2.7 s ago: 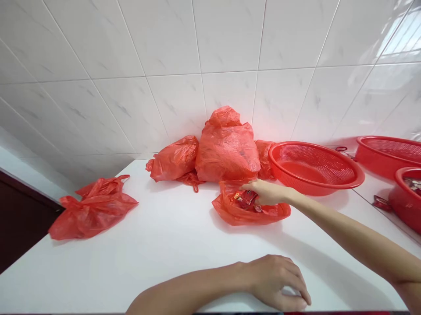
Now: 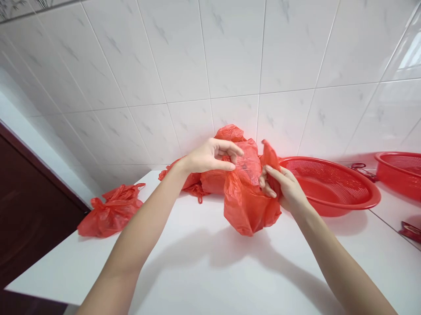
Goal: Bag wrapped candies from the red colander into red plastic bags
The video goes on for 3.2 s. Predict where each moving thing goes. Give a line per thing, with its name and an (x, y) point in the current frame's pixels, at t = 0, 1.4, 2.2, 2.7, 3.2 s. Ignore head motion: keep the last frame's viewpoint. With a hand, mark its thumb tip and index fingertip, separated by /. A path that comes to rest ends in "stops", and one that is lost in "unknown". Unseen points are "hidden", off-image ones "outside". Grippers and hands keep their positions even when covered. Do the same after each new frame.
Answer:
red plastic bag: (251, 203) (257, 224) (253, 218) (245, 210) (233, 204)
left hand: (237, 165)/(242, 153) (251, 210)/(258, 214) (250, 180)/(256, 187) (237, 175)/(234, 177) (226, 175)/(221, 179)
right hand: (264, 166)/(266, 175) (253, 177)/(249, 185) (253, 178)/(254, 185) (256, 193)/(245, 196) (251, 198)/(256, 208)

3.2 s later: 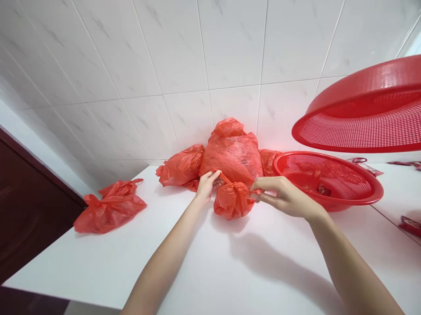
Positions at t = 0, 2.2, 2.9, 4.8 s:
red plastic bag: (233, 199) (63, 243) stops
red plastic bag: hidden hidden (267, 163) (215, 208)
left hand: (225, 170)/(220, 174) (136, 160)/(126, 150) (275, 175)/(273, 169) (192, 182)/(192, 184)
right hand: (251, 194)/(257, 204) (282, 184)/(275, 179) (297, 186)/(287, 179) (258, 161)/(259, 163)

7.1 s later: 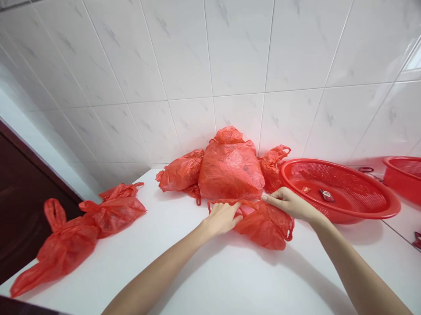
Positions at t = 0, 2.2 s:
left hand: (241, 217)/(239, 210) (214, 223)/(219, 209)
right hand: (261, 197)/(284, 205) (308, 179)/(303, 162)

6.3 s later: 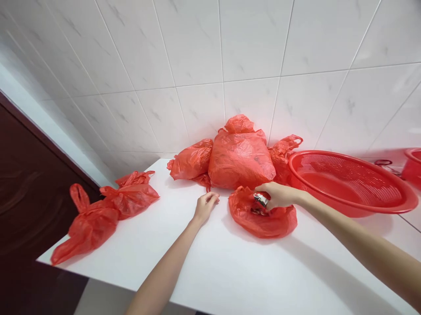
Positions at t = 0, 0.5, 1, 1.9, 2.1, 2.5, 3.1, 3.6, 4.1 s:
handful of wrapped candies: (261, 202) (262, 212) (263, 213) (263, 213) (263, 213) (262, 214) (260, 209) (267, 204) (269, 201)
left hand: (219, 195)/(219, 200) (223, 190)/(226, 191) (250, 203)/(251, 205) (234, 190)/(243, 179) (240, 192)/(253, 185) (259, 224)/(256, 214) (248, 206)/(248, 204) (256, 189)/(261, 203) (265, 204)/(262, 211)
right hand: (269, 209)/(263, 201) (280, 221)/(255, 200) (265, 206)/(255, 198) (273, 202)/(266, 200) (280, 209)/(269, 202) (274, 214)/(268, 212) (278, 207)/(272, 205) (261, 194)/(276, 199) (265, 189)/(272, 198)

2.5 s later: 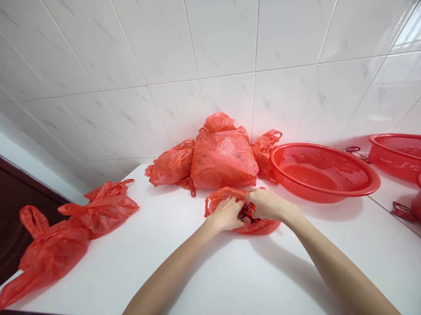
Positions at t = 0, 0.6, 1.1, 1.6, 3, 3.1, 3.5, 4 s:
red plastic bag: (246, 214) (246, 208) (249, 209) (249, 209) (244, 206) (243, 204) (235, 199) (260, 227)
handful of wrapped candies: (247, 213) (245, 207) (249, 203) (249, 201) (246, 206) (237, 204) hidden hidden
left hand: (246, 223)/(243, 213) (233, 206)/(234, 204) (237, 189)/(243, 202) (245, 204)/(245, 210) (208, 202)/(217, 196) (202, 191)/(210, 185) (194, 145)/(192, 134) (257, 173)/(267, 160)
right hand: (258, 211)/(253, 210) (262, 204)/(257, 202) (242, 193)/(257, 197) (243, 189)/(252, 197) (283, 198)/(270, 192) (269, 180)/(265, 178) (294, 151)/(295, 146) (270, 175)/(264, 161)

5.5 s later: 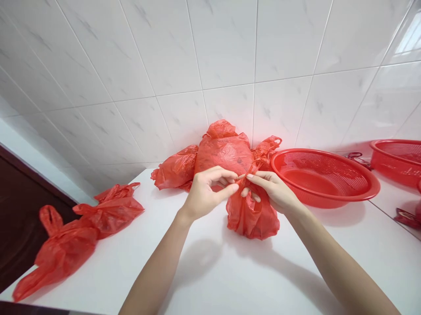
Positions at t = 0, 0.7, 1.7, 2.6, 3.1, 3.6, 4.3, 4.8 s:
red plastic bag: (253, 213) (255, 219) (228, 207) (257, 246) (120, 169) (136, 186) (139, 179) (139, 179)
red plastic bag: (265, 153) (265, 153) (265, 153) (265, 153) (265, 153) (265, 153) (265, 153) (263, 143)
left hand: (239, 187)/(239, 182) (250, 179)/(261, 186) (232, 168)/(232, 171) (254, 223)/(259, 230) (100, 150)/(107, 160) (133, 168)/(126, 173) (266, 162)/(266, 148) (244, 154)/(245, 151)
right hand: (245, 174)/(246, 186) (255, 185)/(250, 191) (262, 217)/(263, 228) (256, 206)/(241, 206) (266, 207)/(252, 191) (276, 208)/(263, 194) (278, 238)/(261, 215) (280, 192)/(274, 169)

